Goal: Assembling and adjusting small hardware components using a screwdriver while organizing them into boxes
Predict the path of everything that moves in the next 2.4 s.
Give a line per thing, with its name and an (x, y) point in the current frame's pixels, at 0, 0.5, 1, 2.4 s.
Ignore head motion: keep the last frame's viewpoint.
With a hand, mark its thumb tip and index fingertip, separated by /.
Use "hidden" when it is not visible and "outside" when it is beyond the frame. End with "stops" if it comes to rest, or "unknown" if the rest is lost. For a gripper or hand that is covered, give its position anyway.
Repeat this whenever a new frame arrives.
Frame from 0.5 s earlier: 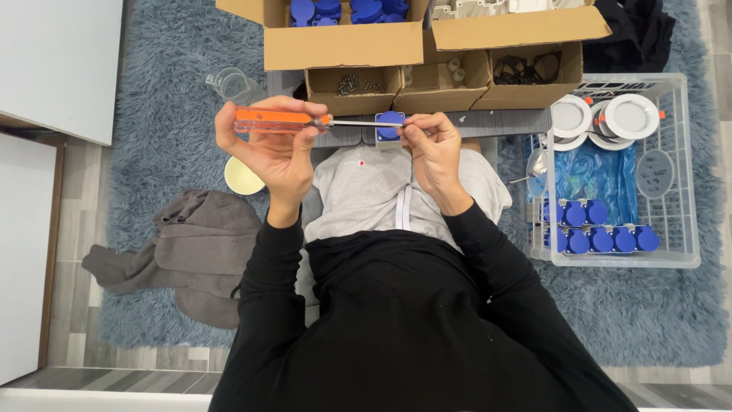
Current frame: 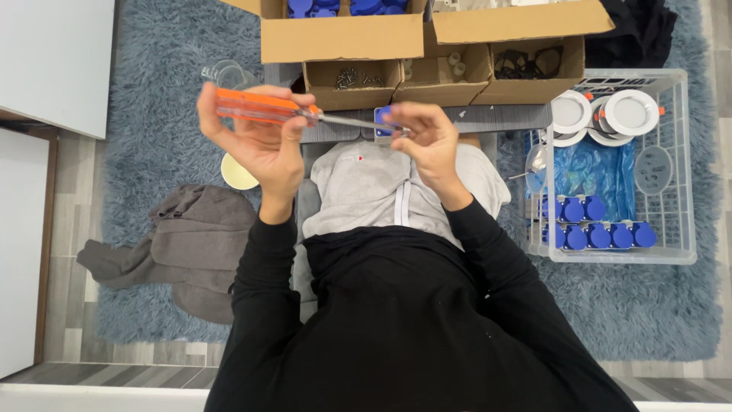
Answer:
orange-handled screwdriver: (295, 111) (285, 88) (336, 86) (365, 60)
small metal screw: (404, 130) (364, 111) (371, 114) (372, 113)
left hand: (303, 111)/(200, 87) (305, 89)/(226, 60) (340, 79)/(321, 72) (357, 46)/(370, 17)
right hand: (390, 140)/(406, 113) (374, 140)/(377, 139) stops

